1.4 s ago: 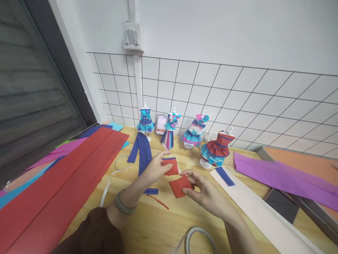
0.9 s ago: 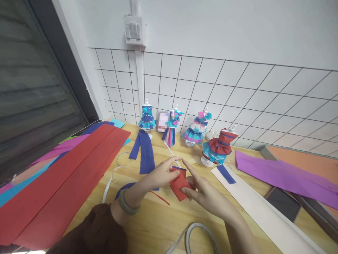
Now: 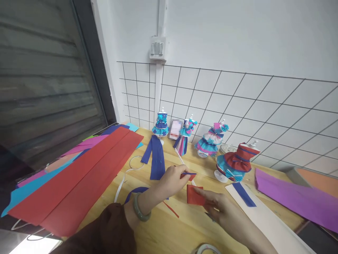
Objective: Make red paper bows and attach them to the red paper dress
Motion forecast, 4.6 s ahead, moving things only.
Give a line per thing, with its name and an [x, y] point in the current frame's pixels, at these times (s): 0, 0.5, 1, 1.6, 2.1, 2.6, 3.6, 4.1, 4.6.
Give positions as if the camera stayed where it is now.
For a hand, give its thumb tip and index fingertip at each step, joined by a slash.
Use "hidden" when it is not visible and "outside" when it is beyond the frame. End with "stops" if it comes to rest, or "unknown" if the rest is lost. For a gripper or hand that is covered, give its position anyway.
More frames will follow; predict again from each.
red paper piece with blue trim: [190, 176] [190, 182] [191, 182] [192, 176] [194, 176] [198, 176] [198, 174] [198, 174] [201, 177]
red paper piece with blue trim: [195, 195] [198, 200] [190, 206] [190, 194] [193, 192] [194, 191] [197, 189] [198, 190] [201, 191]
left hand: [189, 175]/[192, 176] [189, 178]/[194, 177] [192, 179]/[196, 180] [194, 175]/[192, 167] [194, 171]/[197, 175] [199, 174]/[199, 178] [201, 180]/[205, 174] [202, 181]/[205, 174] [203, 186]/[206, 179]
right hand: [204, 203]/[192, 192] [196, 202]/[195, 209] [194, 205]/[188, 211] [195, 192]/[194, 194] [197, 186]/[197, 189] [199, 185]/[199, 188] [204, 183]/[200, 176] [205, 183]/[199, 178] [208, 181]/[203, 185]

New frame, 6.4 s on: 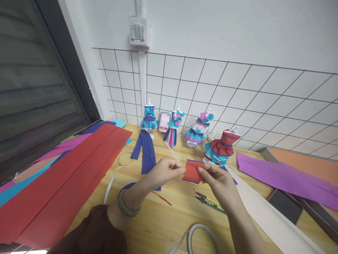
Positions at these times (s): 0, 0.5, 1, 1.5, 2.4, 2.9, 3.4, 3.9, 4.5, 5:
red paper piece with blue trim: [194, 166] [194, 165] [195, 165] [188, 166] [186, 166] [185, 166] [186, 166] [180, 159] [178, 158] [185, 168]
red paper piece with blue trim: [192, 176] [192, 176] [193, 176] [186, 180] [186, 180] [185, 179] [186, 181] [181, 172] [180, 172] [183, 182]
left hand: [186, 170]/[184, 176] [187, 168]/[187, 176] [184, 163]/[187, 168] [188, 171]/[192, 169] [191, 176]/[191, 168] [189, 173]/[191, 166] [189, 172]/[192, 169] [184, 164]/[185, 160] [181, 163]/[184, 160] [189, 174]/[193, 170]
right hand: [199, 168]/[195, 169] [198, 168]/[194, 168] [199, 168]/[195, 169] [192, 173]/[186, 171] [191, 171]/[189, 177] [193, 169]/[192, 181] [191, 172]/[188, 179] [186, 176]/[183, 172] [187, 176]/[188, 163] [190, 172]/[191, 160]

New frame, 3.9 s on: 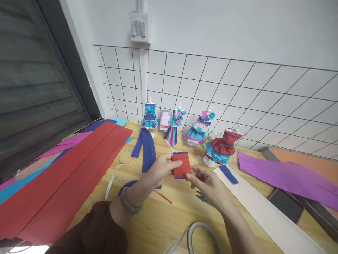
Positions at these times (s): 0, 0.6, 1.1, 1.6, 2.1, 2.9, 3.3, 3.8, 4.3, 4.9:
red paper piece with blue trim: [181, 157] [179, 157] [186, 166] [191, 166] [190, 173] [198, 163] [188, 164] [186, 168] [186, 177] [190, 186]
red paper piece with blue trim: [182, 170] [181, 170] [184, 180] [185, 179] [181, 184] [184, 161] [176, 156] [175, 154] [179, 161] [185, 170]
yellow and black thread snips: [204, 198] [204, 198] [204, 198] [204, 198] [204, 198] [204, 198] [204, 198] [206, 199] [206, 179] [202, 189]
left hand: [185, 162]/[186, 158] [182, 161]/[185, 159] [190, 172]/[194, 169] [190, 173]/[192, 171] [189, 178]/[187, 178] [191, 168]/[195, 163] [182, 159]/[185, 158] [184, 160]/[185, 158] [188, 168]/[190, 171] [193, 177]/[195, 178]
right hand: [187, 175]/[184, 170] [188, 175]/[189, 161] [191, 171]/[192, 159] [193, 169]/[192, 159] [188, 176]/[187, 160] [196, 165]/[203, 152] [191, 166]/[195, 155] [221, 216]/[210, 206] [210, 181]/[200, 183] [204, 187]/[203, 206]

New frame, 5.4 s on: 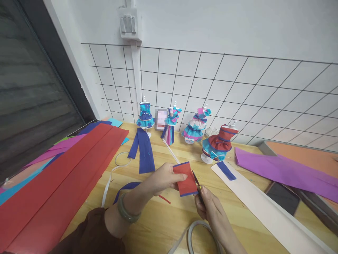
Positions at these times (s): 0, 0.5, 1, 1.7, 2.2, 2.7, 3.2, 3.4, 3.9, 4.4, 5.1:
red paper piece with blue trim: [187, 187] [188, 187] [188, 187] [188, 186] [187, 185] [188, 184] [188, 185] [188, 185] [189, 185] [192, 192] [179, 203]
red paper piece with blue trim: [183, 170] [183, 170] [183, 170] [183, 169] [182, 168] [182, 168] [182, 167] [182, 167] [183, 168] [187, 174] [176, 188]
yellow and black thread snips: [199, 189] [199, 189] [202, 188] [200, 188] [199, 189] [199, 188] [199, 188] [199, 188] [204, 179] [204, 182] [208, 185]
left hand: [190, 178]/[193, 178] [192, 179]/[194, 179] [191, 179]/[194, 179] [191, 178]/[194, 175] [192, 175]/[193, 173] [192, 175]/[194, 173] [191, 175]/[193, 174] [191, 175]/[193, 174] [191, 176]/[192, 175] [195, 184]/[195, 182] [182, 195]/[183, 193]
right hand: [202, 188]/[203, 208] [202, 187]/[203, 206] [206, 184]/[202, 201] [202, 188]/[201, 205] [202, 187]/[195, 198] [202, 188]/[196, 198] [201, 187]/[197, 200] [201, 186]/[197, 200] [205, 180]/[199, 187] [205, 183]/[204, 183] [185, 198]/[186, 205]

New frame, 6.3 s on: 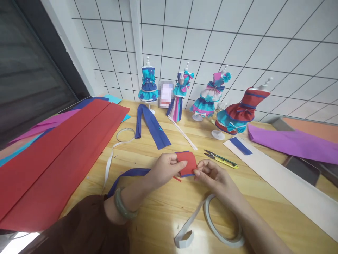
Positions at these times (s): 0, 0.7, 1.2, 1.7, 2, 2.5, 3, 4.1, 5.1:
red paper piece with blue trim: [185, 157] [185, 158] [185, 160] [187, 159] [187, 158] [190, 160] [191, 161] [188, 163] [187, 165]
left hand: [191, 163]/[193, 165] [188, 162]/[191, 163] [188, 163]/[191, 167] [190, 164]/[189, 170] [190, 165]/[189, 171] unknown
right hand: [195, 171]/[198, 171] [194, 177]/[193, 175] [196, 178]/[190, 174] [197, 177]/[192, 177] [195, 177]/[191, 176] [195, 176]/[192, 177] [195, 175]/[192, 176] [196, 177]/[189, 171] [197, 179]/[192, 171]

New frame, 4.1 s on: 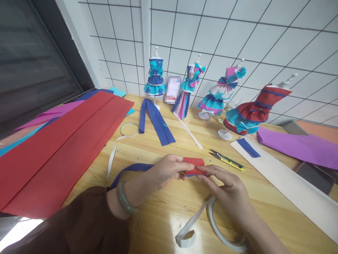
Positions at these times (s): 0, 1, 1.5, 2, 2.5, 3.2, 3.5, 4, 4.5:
red paper piece with blue trim: [194, 170] [194, 171] [196, 169] [195, 170] [194, 169] [194, 169] [195, 168] [196, 169] [202, 165]
red paper piece with blue trim: [194, 162] [193, 164] [194, 158] [194, 162] [194, 163] [193, 163] [195, 163] [196, 164] [203, 160]
left hand: [195, 167]/[196, 171] [196, 171]/[194, 176] [197, 167]/[196, 170] [196, 169]/[196, 171] [196, 171]/[193, 175] [197, 172]/[193, 176] [197, 172]/[195, 177] [196, 174]/[193, 179] [203, 174]/[197, 166]
right hand: [202, 176]/[195, 170] [203, 178]/[198, 170] [202, 178]/[198, 166] [203, 178]/[198, 171] [204, 179]/[197, 176] [201, 175]/[197, 176] [201, 176]/[197, 175] [199, 177]/[197, 178] [205, 171]/[204, 171]

